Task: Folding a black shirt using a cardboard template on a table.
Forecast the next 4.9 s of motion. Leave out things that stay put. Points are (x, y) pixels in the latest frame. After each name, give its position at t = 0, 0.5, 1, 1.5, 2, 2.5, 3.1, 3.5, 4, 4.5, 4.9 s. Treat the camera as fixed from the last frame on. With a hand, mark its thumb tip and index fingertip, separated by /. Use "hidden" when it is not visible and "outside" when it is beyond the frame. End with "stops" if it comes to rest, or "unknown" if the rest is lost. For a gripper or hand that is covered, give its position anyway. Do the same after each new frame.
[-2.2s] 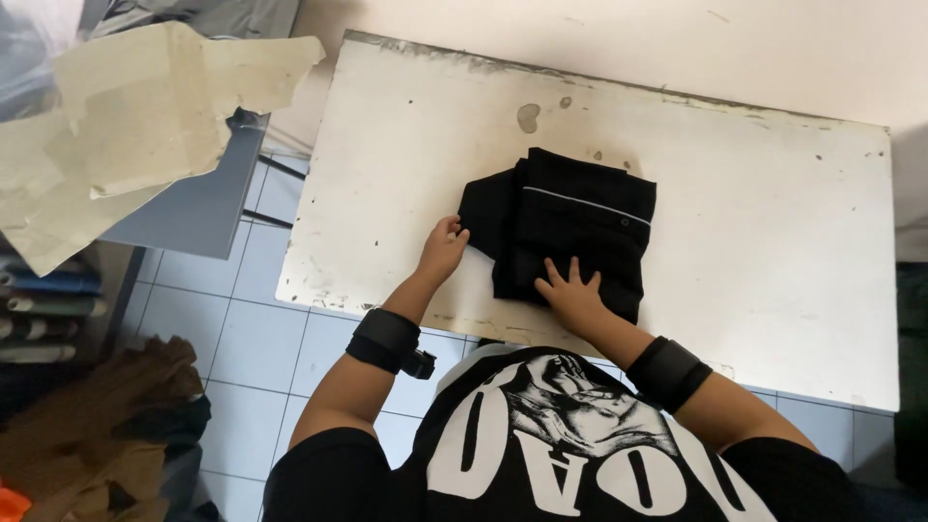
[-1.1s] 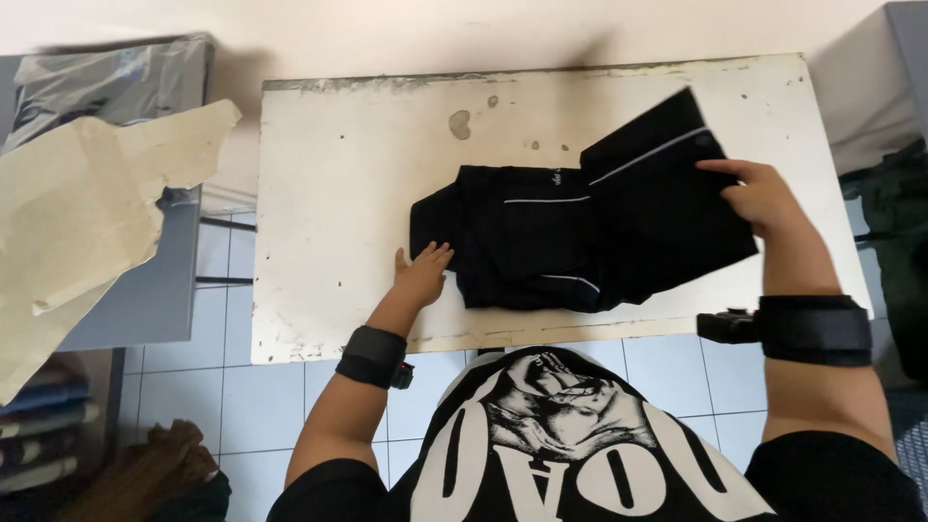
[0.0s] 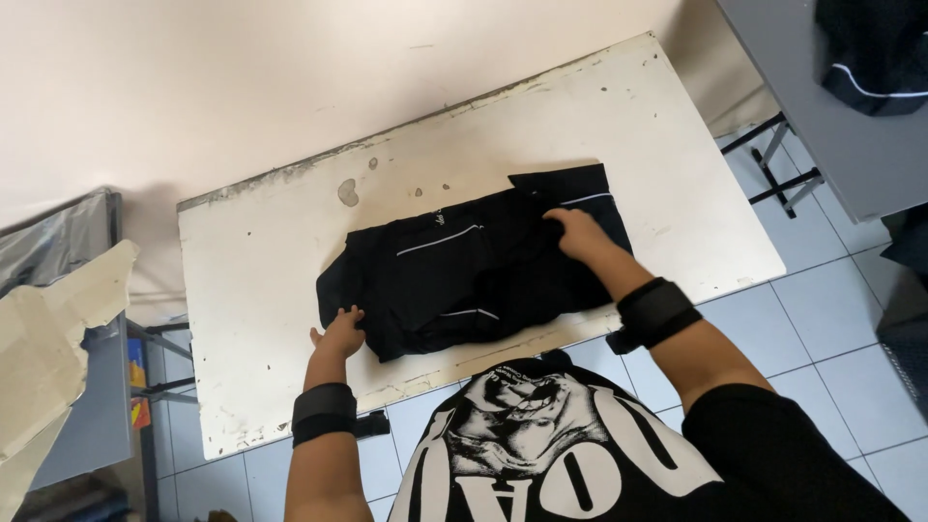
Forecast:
black shirt with white piping: (478, 265) (519, 258) (516, 253) (505, 258) (510, 252) (510, 258) (506, 279) (507, 268) (505, 260) (495, 274) (484, 279)
left hand: (358, 335)/(361, 309) (353, 339)/(351, 313) (421, 316)/(386, 286) (359, 229)/(354, 235) (422, 341)/(433, 299) (386, 348)/(381, 330) (331, 331)/(348, 308) (355, 298)/(330, 288) (356, 340)/(346, 326) (370, 356)/(350, 348) (372, 379)/(343, 344)
right hand: (561, 235)/(543, 215) (723, 246)/(721, 215) (521, 284)/(513, 268) (468, 198)/(473, 188) (691, 242)/(672, 221) (729, 258)/(713, 249) (724, 227)/(721, 213) (698, 226)/(722, 209) (758, 212)/(764, 205) (703, 223)/(722, 221) (492, 233)/(502, 215)

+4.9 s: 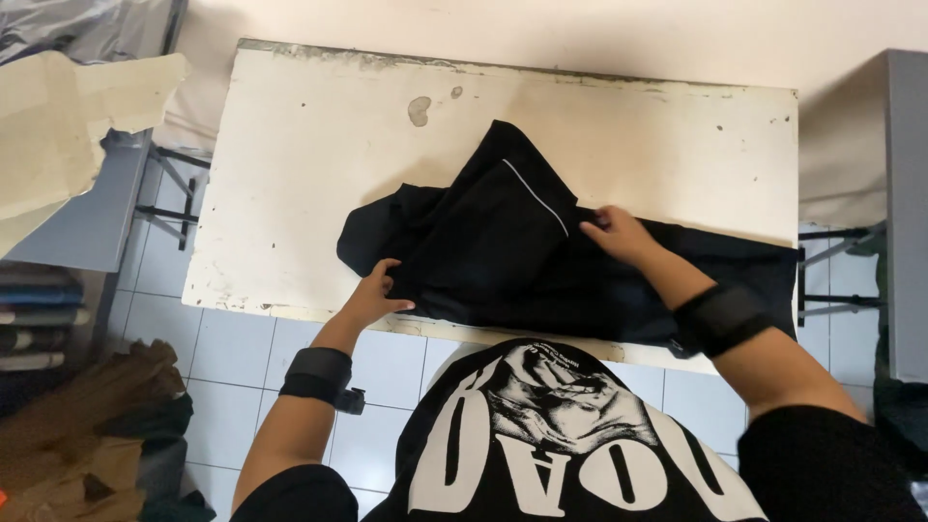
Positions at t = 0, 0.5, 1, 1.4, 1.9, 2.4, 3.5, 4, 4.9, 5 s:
black shirt with white piping: (558, 265) (544, 257) (552, 259) (554, 261) (551, 259) (553, 214) (569, 197) (572, 198) (557, 223) (555, 226)
left hand: (414, 307)/(398, 262) (408, 303)/(399, 295) (403, 297)/(390, 275) (388, 291)/(388, 288) (378, 282)/(377, 265) (399, 227)/(387, 183) (434, 189)/(420, 173) (462, 197)/(476, 173) (401, 249)/(388, 191) (399, 250)/(386, 190)
right hand: (583, 226)/(597, 214) (558, 183)/(548, 165) (686, 232)/(714, 232) (734, 314)/(769, 306) (731, 312)/(751, 282) (629, 197)/(643, 186) (489, 258)/(476, 247) (522, 215)/(552, 201) (654, 288)/(704, 258) (652, 296)/(704, 266)

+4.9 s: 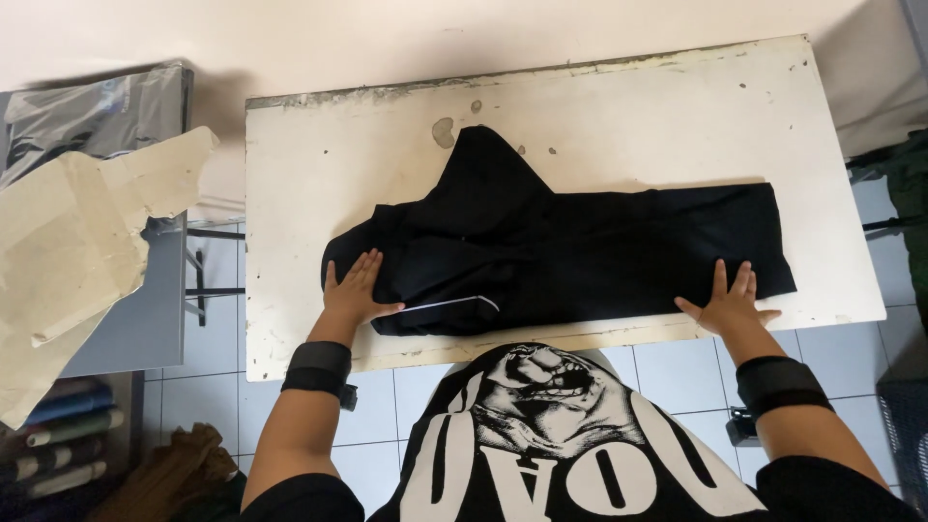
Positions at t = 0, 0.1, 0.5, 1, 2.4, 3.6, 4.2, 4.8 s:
black shirt with white piping: (558, 254) (557, 257) (543, 262) (536, 263) (549, 249) (546, 269) (549, 257) (551, 256)
left hand: (404, 311)/(380, 254) (403, 313)/(378, 254) (408, 308)/(387, 253) (408, 307)/(390, 253) (412, 282)/(392, 241) (413, 211)/(407, 190) (456, 248)/(520, 219) (437, 221)/(454, 211)
right hand: (672, 300)/(718, 259) (672, 308)/(720, 267) (745, 253)/(773, 254) (738, 246)/(758, 247) (657, 218)/(672, 208) (513, 192)/(519, 194) (501, 314)/(499, 314) (595, 257)/(591, 218)

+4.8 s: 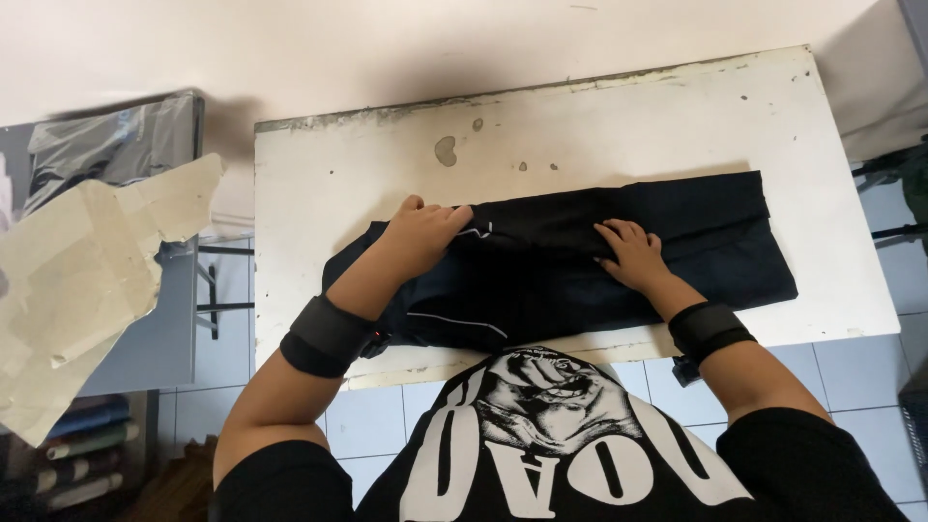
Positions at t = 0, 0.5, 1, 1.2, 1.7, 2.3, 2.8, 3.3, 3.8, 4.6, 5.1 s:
black shirt with white piping: (558, 264) (565, 261) (538, 268) (524, 264) (529, 266) (547, 273) (552, 274) (557, 270) (565, 264) (562, 260) (564, 254)
left hand: (445, 230)/(461, 220) (409, 180)/(415, 183) (392, 178)/(390, 142) (347, 119)/(354, 129) (317, 118)/(328, 118) (396, 353)/(399, 359) (459, 372)/(470, 371) (432, 361)/(426, 322) (441, 293)/(435, 257) (426, 295)/(430, 252) (414, 309)/(431, 254)
right hand: (602, 264)/(597, 226) (628, 238)/(616, 220) (704, 185)/(694, 190) (711, 181)/(704, 185) (763, 153)/(753, 157) (766, 294)/(755, 284) (496, 377)/(469, 314) (521, 335)/(502, 298) (525, 258)/(537, 246) (517, 281)/(507, 258) (487, 316)/(483, 269)

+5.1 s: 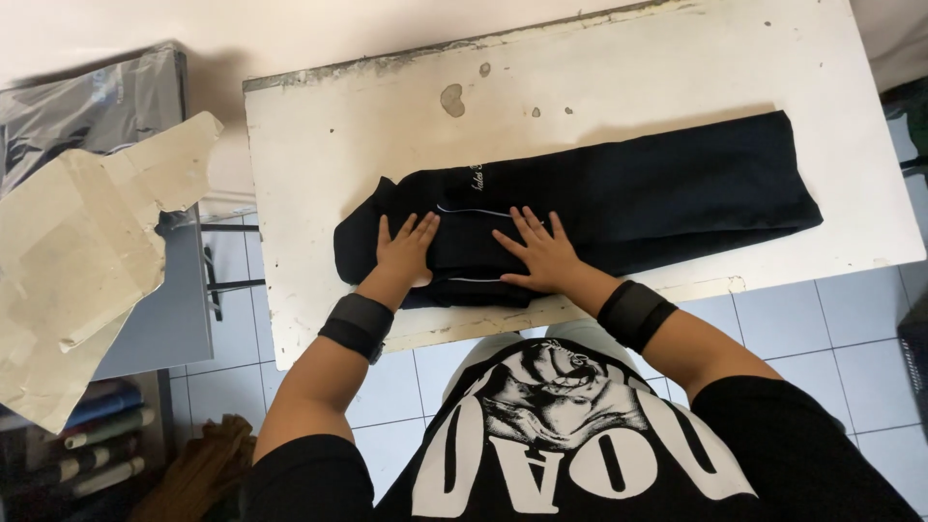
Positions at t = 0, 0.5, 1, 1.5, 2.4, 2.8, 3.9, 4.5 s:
black shirt with white piping: (577, 210) (573, 227) (545, 241) (512, 233) (460, 258) (434, 243) (447, 262) (457, 252)
left hand: (428, 277)/(440, 220) (424, 277)/(424, 218) (437, 295)/(429, 249) (417, 330)/(414, 289) (568, 310)/(528, 255) (514, 278)/(511, 279) (495, 361)/(473, 357) (497, 332)/(490, 331)
right hand: (502, 279)/(494, 232) (725, 232)/(736, 203) (751, 204)/(762, 205) (691, 205)/(734, 183) (573, 228)/(566, 195) (567, 175)/(562, 159) (567, 290)/(573, 280) (434, 271)/(411, 251)

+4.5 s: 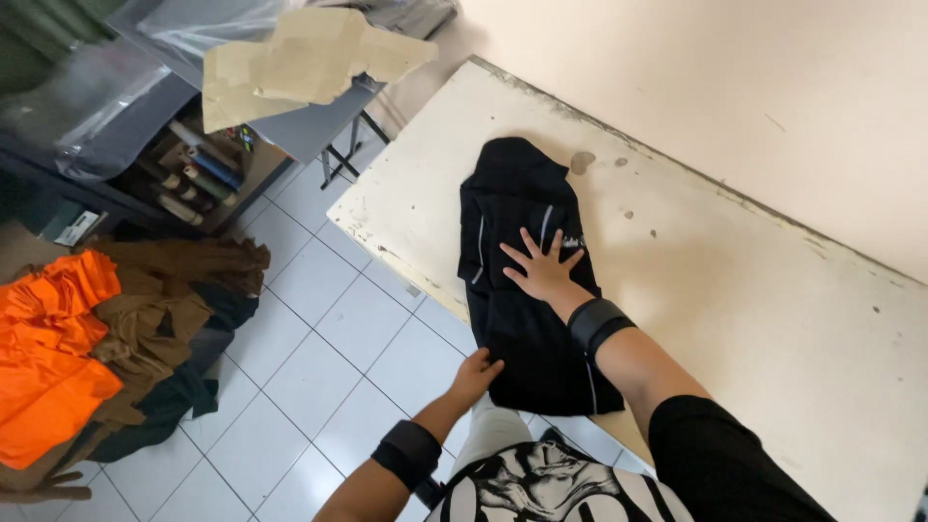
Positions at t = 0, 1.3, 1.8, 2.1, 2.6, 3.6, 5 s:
black shirt with white piping: (532, 278) (503, 241) (502, 253) (512, 283) (554, 287) (550, 257) (542, 253)
left hand: (501, 363)/(496, 358) (488, 392)/(489, 330) (454, 367)/(488, 345) (477, 407)/(497, 395) (490, 276)/(501, 273) (502, 285)/(483, 285) (482, 287)/(483, 274)
right hand: (506, 273)/(504, 246) (542, 377)/(530, 322) (556, 357)/(529, 335) (585, 393)/(555, 377) (613, 273)/(596, 270) (593, 235)/(614, 233) (518, 272)/(525, 248)

